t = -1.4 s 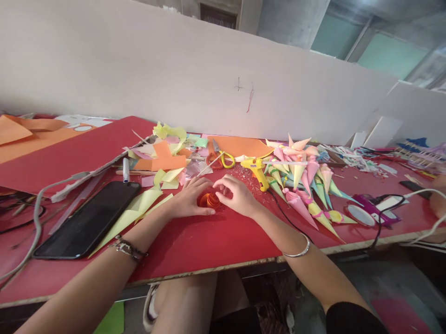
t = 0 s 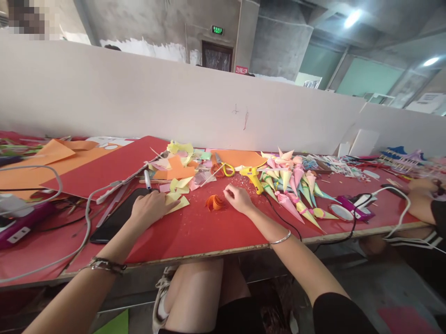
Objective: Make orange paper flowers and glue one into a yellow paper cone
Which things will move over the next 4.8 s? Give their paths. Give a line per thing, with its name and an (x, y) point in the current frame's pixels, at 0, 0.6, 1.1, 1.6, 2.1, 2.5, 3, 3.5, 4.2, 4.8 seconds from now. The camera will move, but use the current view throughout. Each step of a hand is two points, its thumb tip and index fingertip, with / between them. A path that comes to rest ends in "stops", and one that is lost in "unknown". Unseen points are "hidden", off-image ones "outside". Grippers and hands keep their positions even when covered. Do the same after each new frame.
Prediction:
yellow paper cone: (177, 204) (174, 199) (190, 173) (191, 175) (193, 176) (196, 180) stops
yellow hot glue gun: (252, 175) (252, 173) (251, 172) (245, 157) (227, 169) (225, 173) (224, 173) (224, 173) (228, 170) (228, 172)
right hand: (225, 192)/(226, 196) (254, 175)/(256, 181) (254, 179)/(254, 177) (238, 169)/(246, 166) (223, 183)/(230, 176) (223, 187)/(228, 181) (225, 187)/(228, 182) (229, 185)/(229, 183) (236, 180)/(233, 173) (231, 180)/(232, 168)

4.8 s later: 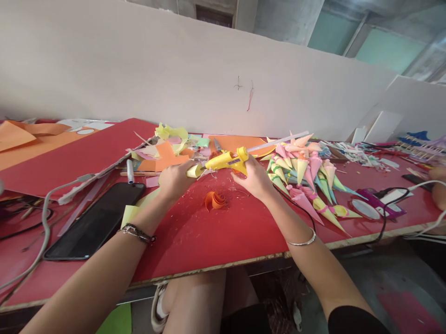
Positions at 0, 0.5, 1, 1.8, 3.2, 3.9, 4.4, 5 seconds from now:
yellow hot glue gun: (229, 161) (229, 161) (227, 161) (225, 162) (225, 163) (248, 157) (251, 166) (255, 171)
right hand: (233, 172)/(234, 157) (239, 172)/(235, 159) (238, 172)/(234, 159) (235, 174)/(234, 170) (235, 177)/(235, 173) (253, 168)/(254, 161) (255, 177)/(256, 168) (264, 183)/(273, 184)

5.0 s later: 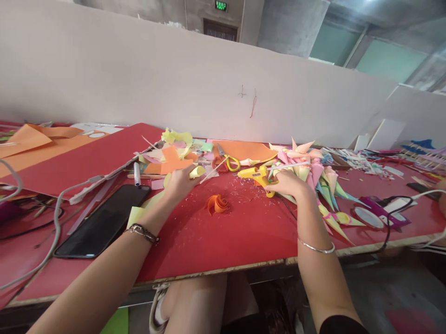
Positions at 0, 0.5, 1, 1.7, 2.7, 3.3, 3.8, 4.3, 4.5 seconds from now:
orange rolled paper flower: (217, 204) (217, 204) (217, 202) (215, 192) (214, 185) (216, 184) (219, 182) (222, 181) (223, 181)
yellow paper cone: (195, 173) (201, 177) (201, 177) (200, 192) (209, 193) stops
left hand: (200, 177)/(198, 170) (204, 181)/(203, 178) (207, 181)/(203, 183) (206, 194)/(213, 183) (220, 190)/(223, 182) (224, 197)/(228, 174) (220, 180)/(224, 178) (224, 184)/(227, 178) (224, 185)/(227, 176)
right hand: (266, 188)/(275, 189) (219, 197)/(215, 194) (222, 193)/(217, 196) (227, 184)/(225, 185) (222, 191)/(218, 176) (227, 183)/(223, 179) (220, 189)/(214, 178) (219, 185)/(219, 178) (221, 183)/(221, 177)

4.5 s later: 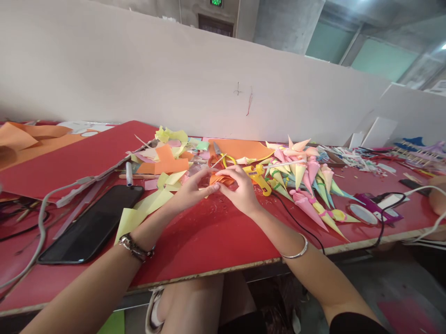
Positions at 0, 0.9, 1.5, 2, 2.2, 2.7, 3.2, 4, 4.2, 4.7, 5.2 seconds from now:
left hand: (220, 185)/(223, 176) (218, 184)/(218, 178) (214, 182)/(207, 175) (214, 182)/(209, 178) (213, 181)/(208, 178) (216, 185)/(216, 179) (219, 187)/(221, 176) (216, 183)/(222, 179) (216, 180)/(220, 175) (217, 178)/(218, 171) (218, 179)/(220, 175)
right hand: (216, 183)/(216, 177) (219, 181)/(220, 173) (218, 182)/(221, 164) (215, 185)/(212, 170) (213, 187)/(212, 172) (215, 184)/(214, 177) (224, 174)/(222, 175) (224, 174)/(224, 174) (221, 176)/(222, 174) stops

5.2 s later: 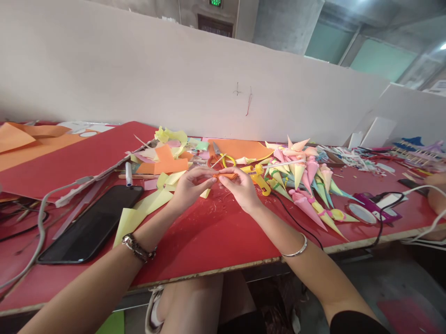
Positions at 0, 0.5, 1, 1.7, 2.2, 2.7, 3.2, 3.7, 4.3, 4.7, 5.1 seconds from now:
orange rolled paper flower: (224, 174) (225, 173) (224, 174) (220, 178) (220, 180) (221, 180) (220, 181) (220, 183) (221, 184) (226, 177) (223, 178)
yellow paper cone: (204, 193) (200, 193) (204, 182) (203, 183) (203, 183) (206, 185) (207, 186) (208, 187) (207, 189) (210, 186) (208, 183)
left hand: (217, 179)/(219, 175) (202, 200)/(207, 188) (201, 187)/(205, 183) (209, 184)/(206, 182) (210, 183)/(203, 184) (211, 186)/(204, 184) (213, 188)/(208, 184) (217, 189)/(213, 186) (216, 193)/(211, 190) (220, 201)/(220, 176) (219, 196)/(219, 178)
right hand: (220, 177)/(220, 174) (223, 175)/(225, 173) (222, 176)/(224, 173) (218, 180)/(219, 177) (215, 183)/(216, 181) (216, 182)/(217, 182) (216, 181)/(218, 180) (216, 184)/(213, 183) (215, 184)/(218, 186) (220, 178)/(224, 163) (220, 179)/(220, 178)

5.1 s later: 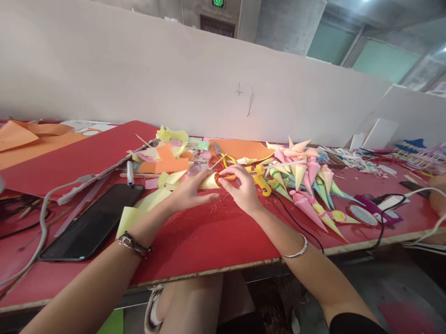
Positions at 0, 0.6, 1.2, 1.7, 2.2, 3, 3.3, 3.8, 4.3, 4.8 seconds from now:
orange rolled paper flower: (224, 178) (223, 180) (222, 180) (221, 183) (220, 183) (218, 179) (217, 181) (219, 182) (219, 179) (217, 172)
left hand: (219, 195)/(219, 177) (220, 196)/(218, 183) (220, 196)/(218, 183) (215, 193)/(220, 181) (215, 191)/(221, 178) (215, 188)/(219, 174) (216, 190)/(221, 174) (216, 193)/(224, 176) (220, 190)/(217, 191) (210, 184)/(211, 190)
right hand: (220, 179)/(221, 178) (222, 178)/(224, 178) (220, 180)/(219, 183) (218, 183)/(218, 187) (225, 179)/(217, 164) (224, 179)/(214, 164) (221, 179)/(209, 170) (222, 178)/(210, 171) (222, 179)/(216, 167) (225, 180)/(229, 168)

